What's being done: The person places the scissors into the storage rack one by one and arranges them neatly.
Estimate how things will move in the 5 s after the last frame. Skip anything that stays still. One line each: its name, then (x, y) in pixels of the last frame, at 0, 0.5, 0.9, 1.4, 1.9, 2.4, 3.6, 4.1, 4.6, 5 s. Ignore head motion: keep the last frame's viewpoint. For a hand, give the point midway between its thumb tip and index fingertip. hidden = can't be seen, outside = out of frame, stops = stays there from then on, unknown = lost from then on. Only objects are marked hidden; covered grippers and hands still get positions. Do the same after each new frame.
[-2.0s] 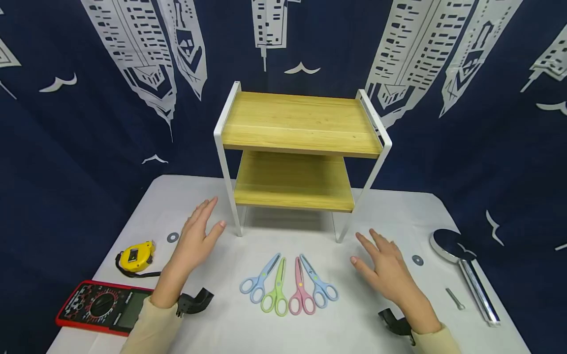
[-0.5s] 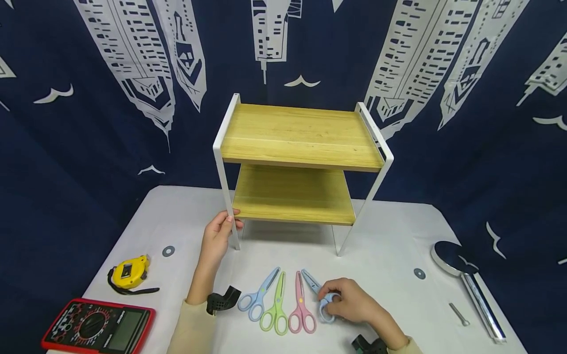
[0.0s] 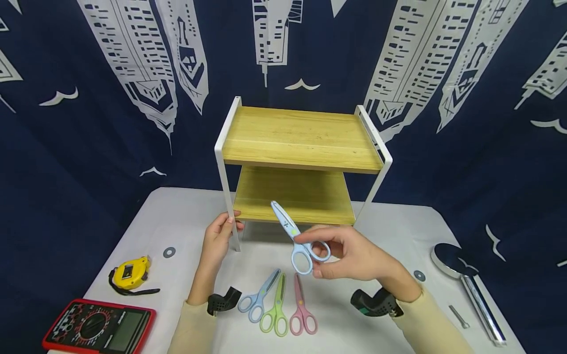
light blue scissors: (299, 242) (268, 151) (251, 134) stops
pink scissors: (301, 307) (301, 307) (301, 307) (301, 307) (301, 307) (301, 307) (300, 308) (311, 305) stops
right hand: (311, 256) (270, 166) (252, 140) (256, 137) (254, 139) (264, 145) (306, 318) (318, 315) (322, 318) (316, 318)

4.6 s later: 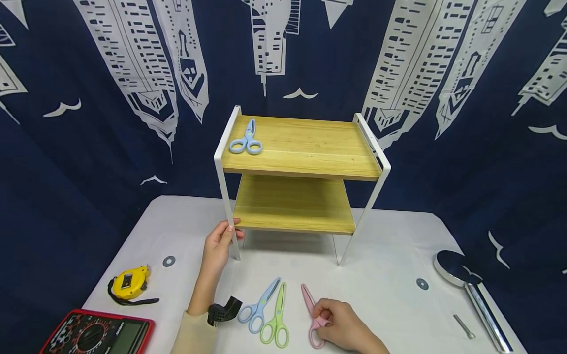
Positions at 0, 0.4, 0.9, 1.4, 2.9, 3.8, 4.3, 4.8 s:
pink scissors: (315, 317) (311, 317) (297, 278) (297, 196) (283, 141) stops
right hand: (322, 327) (317, 327) (307, 289) (305, 213) (288, 149) (288, 276) (280, 314) (278, 321)

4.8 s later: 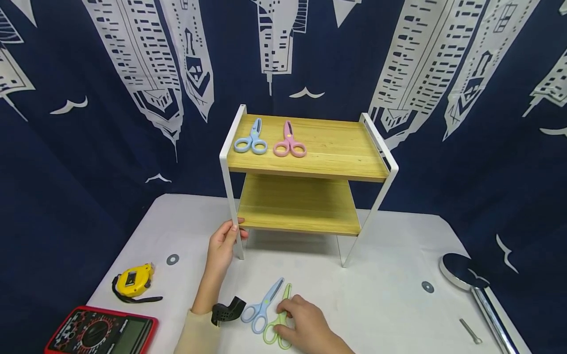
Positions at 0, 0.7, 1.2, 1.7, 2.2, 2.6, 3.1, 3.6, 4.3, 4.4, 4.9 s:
green scissors: (283, 318) (297, 313) (298, 313) (316, 221) (327, 140) (318, 142) stops
right hand: (281, 322) (299, 320) (299, 321) (316, 233) (330, 141) (324, 143) (319, 143) (317, 143) (291, 249) (279, 273) (256, 321)

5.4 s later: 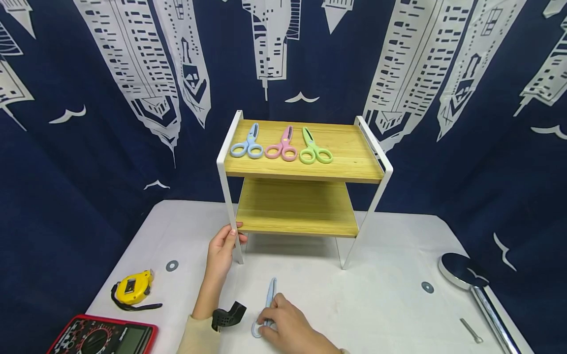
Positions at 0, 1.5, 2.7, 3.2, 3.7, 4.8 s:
light blue scissors: (268, 311) (287, 298) (358, 136) (349, 144) (343, 146) (343, 147)
right hand: (265, 327) (294, 305) (363, 141) (352, 141) (348, 145) (347, 148)

